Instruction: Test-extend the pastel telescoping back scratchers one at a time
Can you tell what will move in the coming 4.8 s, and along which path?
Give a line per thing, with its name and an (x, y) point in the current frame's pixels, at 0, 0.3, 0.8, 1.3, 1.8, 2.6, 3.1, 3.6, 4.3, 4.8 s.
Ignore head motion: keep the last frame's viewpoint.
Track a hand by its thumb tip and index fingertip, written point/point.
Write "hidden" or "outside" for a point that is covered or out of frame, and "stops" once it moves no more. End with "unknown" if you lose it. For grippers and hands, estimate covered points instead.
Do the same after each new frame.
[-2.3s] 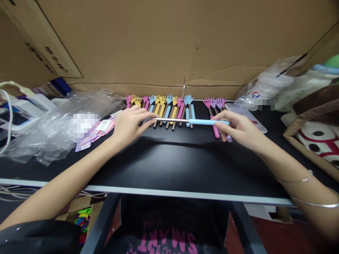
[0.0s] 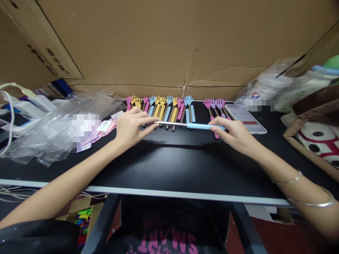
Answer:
left hand: (158, 123)/(159, 120) (159, 123)/(159, 120) (157, 124)/(153, 123) (155, 124)/(152, 123) (155, 123)/(154, 121) (157, 126)/(159, 122) (158, 126)/(159, 124) (160, 130)/(161, 128) stops
right hand: (210, 127)/(210, 130) (208, 128)/(210, 135) (211, 126)/(213, 133) (211, 126)/(214, 133) (211, 126)/(216, 136) (208, 127)/(210, 136) (209, 128)/(210, 133) (209, 129)/(211, 131) (208, 128)/(211, 135) (207, 129)/(210, 137)

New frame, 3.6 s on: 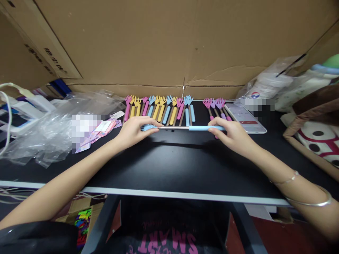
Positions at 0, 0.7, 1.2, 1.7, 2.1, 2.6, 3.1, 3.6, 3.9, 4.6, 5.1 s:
right hand: (208, 129)/(211, 131) (208, 128)/(211, 135) (206, 129)/(209, 137) (207, 130)/(210, 137) (208, 131)/(210, 133) (207, 131)/(211, 131) (204, 135)/(207, 136) (206, 131)/(207, 131) (205, 129)/(207, 129) (205, 132)/(205, 139) (208, 132)/(208, 140)

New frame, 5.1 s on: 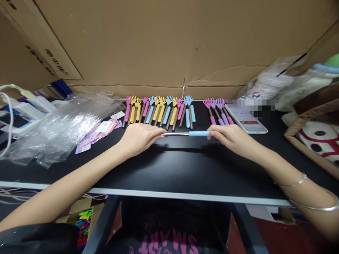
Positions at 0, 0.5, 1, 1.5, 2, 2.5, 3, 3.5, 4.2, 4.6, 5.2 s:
light blue telescoping back scratcher: (184, 133) (183, 133) (186, 127) (189, 126) (189, 125) (189, 125) (191, 128) stops
left hand: (163, 134)/(163, 133) (163, 134)/(164, 134) (159, 129)/(159, 123) (156, 129)/(151, 131) (158, 128)/(153, 127) (155, 125)/(151, 122) (155, 123)/(153, 121) (156, 124)/(151, 122) (158, 128)/(154, 129) (159, 131)/(154, 133) (158, 126)/(154, 124)
right hand: (208, 132)/(209, 140) (209, 132)/(208, 133) (212, 130)/(211, 129) (218, 126)/(217, 123) (216, 125)/(214, 124) (213, 126)/(215, 133) (213, 129)/(213, 138) (210, 130)/(211, 140) (208, 131)/(211, 134) (209, 131)/(212, 132) (211, 128)/(213, 132)

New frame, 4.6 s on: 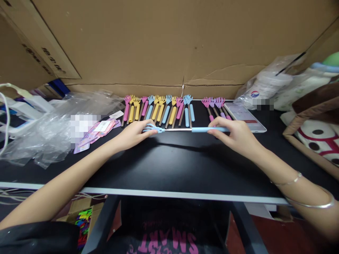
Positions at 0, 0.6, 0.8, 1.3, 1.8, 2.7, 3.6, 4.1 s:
left hand: (158, 130)/(153, 132) (157, 125)/(152, 124) (156, 125)/(152, 123) (158, 126)/(154, 125) (157, 125)/(153, 129) (151, 118)/(150, 117) (156, 128)/(154, 129) (158, 131)/(155, 133)
right hand: (208, 130)/(211, 131) (210, 127)/(212, 131) (207, 129)/(211, 133) (210, 127)/(211, 130) (214, 123)/(213, 123) (211, 122)/(213, 128) (209, 127)/(211, 128) (208, 132)/(210, 130)

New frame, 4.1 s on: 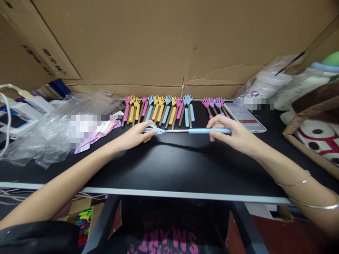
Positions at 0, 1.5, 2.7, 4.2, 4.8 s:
light blue telescoping back scratcher: (185, 131) (185, 129) (182, 126) (182, 130) (182, 124)
left hand: (159, 131)/(155, 133) (156, 125)/(153, 123) (155, 122)/(151, 124) (157, 126)/(154, 125) (157, 121)/(154, 123)
right hand: (208, 132)/(209, 129) (207, 127)/(211, 131) (211, 127)/(212, 128) (209, 129)/(205, 134) (211, 124)/(209, 124)

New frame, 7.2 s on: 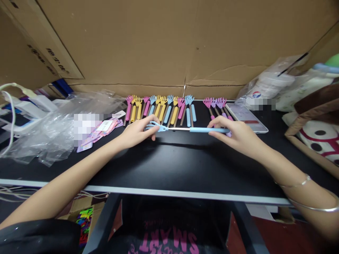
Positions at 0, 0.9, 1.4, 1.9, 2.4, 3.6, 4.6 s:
light blue telescoping back scratcher: (186, 129) (184, 139) (185, 140) (188, 137) (190, 135) (202, 115) (207, 120)
left hand: (160, 127)/(158, 128) (164, 142)/(166, 136) (164, 139)/(166, 136) (168, 136)/(169, 133) (172, 134)/(173, 132) (123, 111)/(118, 114) (121, 115)/(113, 118)
right hand: (209, 133)/(210, 130) (204, 142)/(203, 140) (204, 142)/(203, 141) (203, 141)/(194, 136) (199, 138)/(192, 133) (266, 121)/(265, 121) (280, 125)/(284, 124)

